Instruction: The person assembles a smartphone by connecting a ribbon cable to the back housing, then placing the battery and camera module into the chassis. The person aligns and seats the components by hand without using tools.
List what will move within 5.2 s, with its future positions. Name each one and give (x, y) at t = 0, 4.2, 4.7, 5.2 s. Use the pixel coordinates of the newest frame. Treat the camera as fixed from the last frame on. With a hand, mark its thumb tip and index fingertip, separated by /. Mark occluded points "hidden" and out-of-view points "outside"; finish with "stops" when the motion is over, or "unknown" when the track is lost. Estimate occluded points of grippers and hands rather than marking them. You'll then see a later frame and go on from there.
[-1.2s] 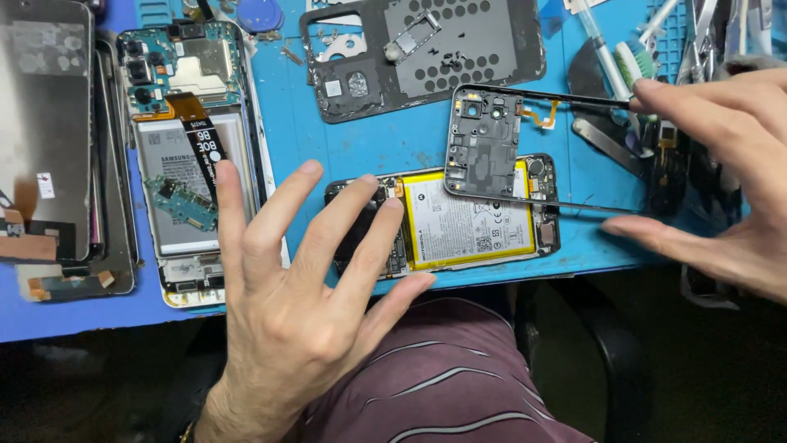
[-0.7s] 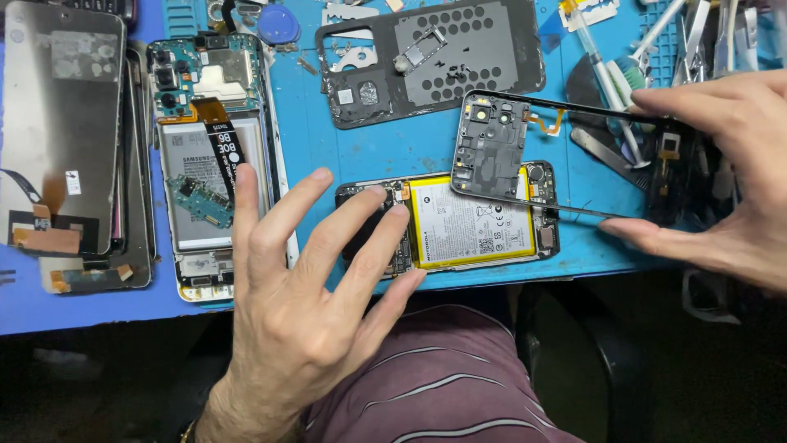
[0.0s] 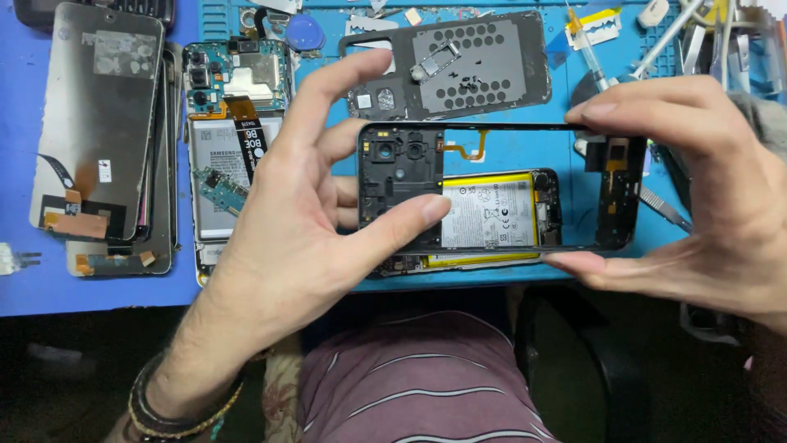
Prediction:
black phone housing frame with camera lenses: (498, 188) hidden hidden (537, 157)
phone body with yellow-edged battery: (457, 224) (457, 224) (457, 224) (442, 195)
left hand: (432, 220)/(380, 53) (504, 328)/(434, 221) (490, 304)/(446, 226) (466, 287)/(468, 240)

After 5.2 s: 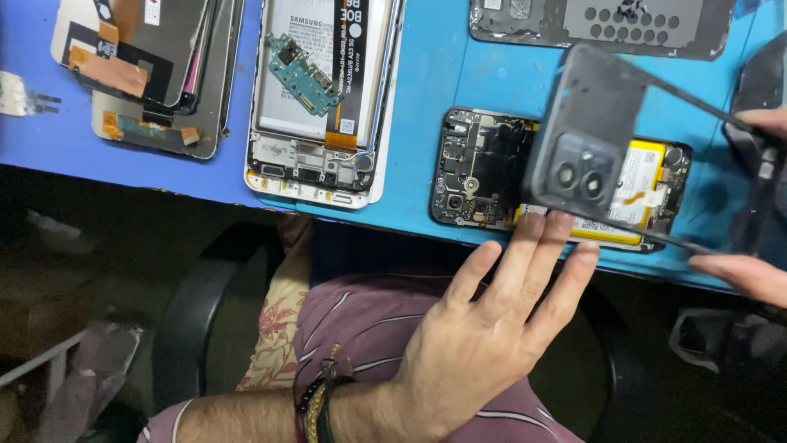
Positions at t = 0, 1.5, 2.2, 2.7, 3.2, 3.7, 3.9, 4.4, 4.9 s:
black phone housing frame with camera lenses: (652, 160) (560, 183) (580, 199) (580, 200) (585, 196) (587, 197) (586, 194) stops
phone body with yellow-edged battery: (553, 178) (573, 191) stops
left hand: (550, 289)/(582, 242) (465, 263)/(507, 85) (500, 277)/(535, 109) (495, 239)/(508, 129) (491, 236)/(507, 118) (482, 247)/(507, 118) (484, 247)/(504, 119) (492, 248)/(506, 128) (500, 243)/(510, 122)
right hand: (692, 246)/(739, 116) (630, 256)/(672, 132) (639, 270)/(699, 198) (634, 265)/(673, 206) (564, 252)/(533, 251) (543, 237)/(517, 235) (544, 245)/(516, 240) (547, 234)/(511, 248) (546, 231)/(504, 242)

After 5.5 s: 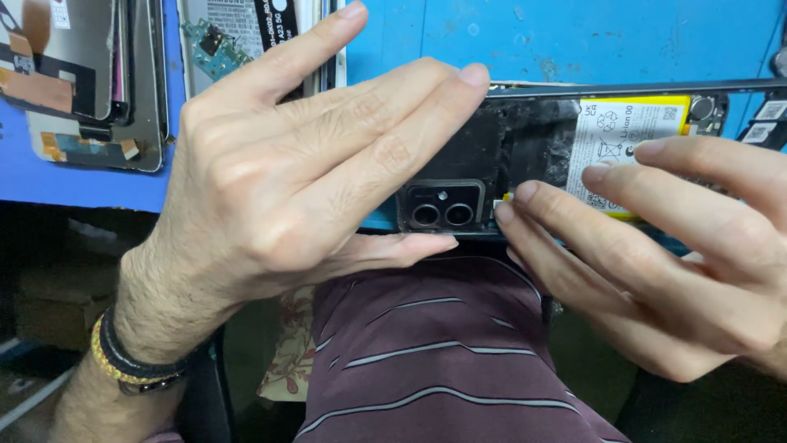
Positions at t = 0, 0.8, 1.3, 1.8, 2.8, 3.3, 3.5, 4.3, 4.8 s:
black phone housing frame with camera lenses: (575, 162) (574, 160) (563, 159) (553, 158) (550, 161) (553, 158) (555, 158) (549, 162) (545, 164)
left hand: (478, 226)/(469, 87) (480, 232)/(470, 83) (469, 235)/(461, 80) (470, 240)/(459, 81) (465, 253)/(456, 79) (472, 235)/(461, 77) (472, 237)/(458, 78) (466, 241)/(453, 83) (465, 252)/(450, 84)
right hand: (547, 214)/(484, 218) (549, 221)/(488, 214) (547, 206)/(497, 203) (538, 210)/(497, 203) (530, 199)/(486, 205) (562, 211)/(495, 198) (554, 202)/(493, 197) (538, 206)/(494, 202) (528, 201)/(492, 206)

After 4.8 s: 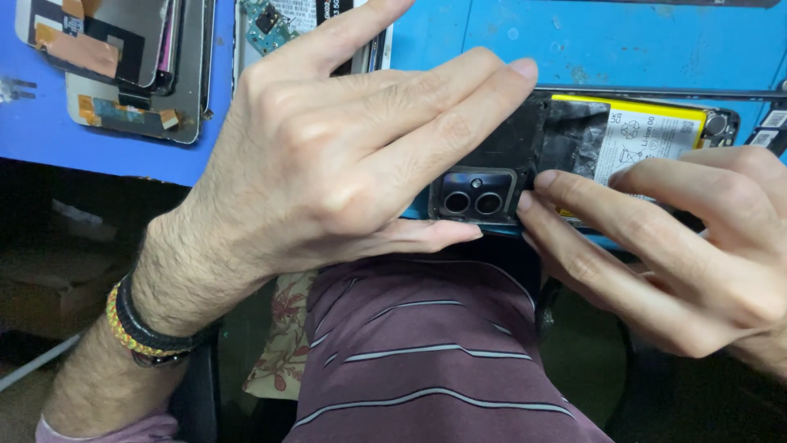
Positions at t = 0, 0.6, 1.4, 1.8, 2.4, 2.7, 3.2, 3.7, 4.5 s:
black phone housing frame with camera lenses: (598, 158) (600, 157) (594, 160) (594, 162) (616, 176) (601, 176) stops
left hand: (504, 241)/(510, 73) (494, 237)/(511, 78) (491, 239)/(508, 78) (487, 241)/(508, 78) (497, 246)/(533, 86) (485, 242)/(535, 88) (486, 252)/(544, 82) (488, 243)/(547, 72) (484, 227)/(522, 78)
right hand: (557, 201)/(523, 203) (555, 205)/(527, 202) (554, 211)/(528, 208) (554, 214)/(526, 207) (693, 252)/outside (698, 260)/outside (700, 263)/outside (709, 266)/(774, 109) (704, 264)/(752, 123)

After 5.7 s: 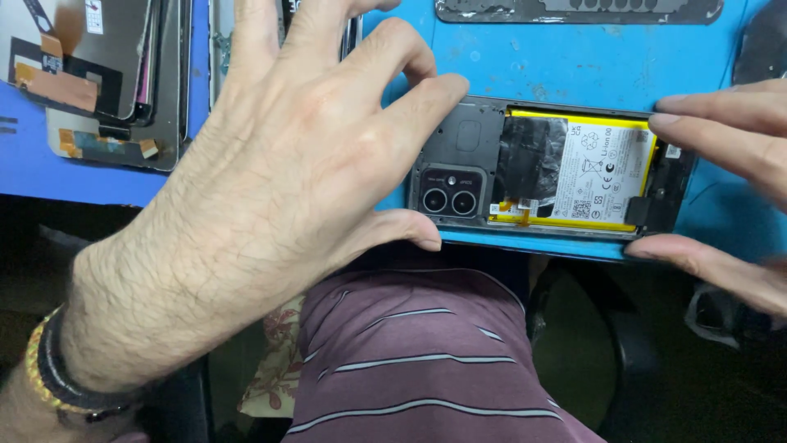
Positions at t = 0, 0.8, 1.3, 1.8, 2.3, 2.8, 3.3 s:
black phone housing frame with camera lenses: (547, 170) (544, 171) (534, 171) (641, 190) (628, 205) (623, 221) (662, 214)
phone body with yellow-edged battery: (547, 170) (553, 171) (544, 172) (666, 200) (654, 211) (661, 233) (711, 222)
left hand: (434, 234)/(451, 93) (415, 240)/(443, 86) (441, 253)/(476, 43) (630, 242)/(659, 133) (648, 217)/(640, 124) (765, 185)/outside outside
right hand: (649, 247)/(664, 117) (639, 273)/(667, 109) (637, 268)/(676, 107) (669, 283)/(684, 252) (648, 290)/(671, 272) (626, 295)/(661, 268) (764, 216)/outside

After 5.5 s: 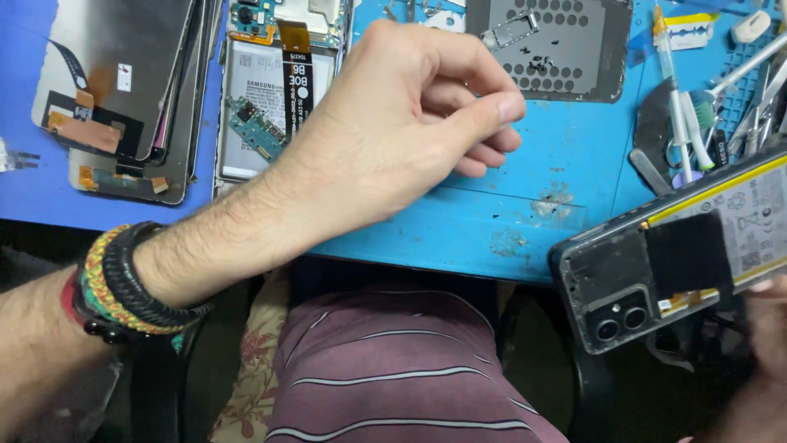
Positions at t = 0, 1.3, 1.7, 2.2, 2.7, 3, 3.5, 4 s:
black phone housing frame with camera lenses: hidden (590, 237) (579, 261) (560, 233) (534, 298) (522, 308) (525, 316) (523, 306)
phone body with yellow-edged battery: hidden (593, 234) (582, 258) (560, 230) (535, 292) (522, 304) (525, 312) (523, 303)
left hand: (511, 127)/(522, 120) (527, 148)/(543, 144) (519, 182)/(530, 164) (600, 106)/(624, 92) (528, 176)/(534, 171) (509, 201)/(518, 189) (511, 209)/(519, 201) (509, 203)/(519, 208)

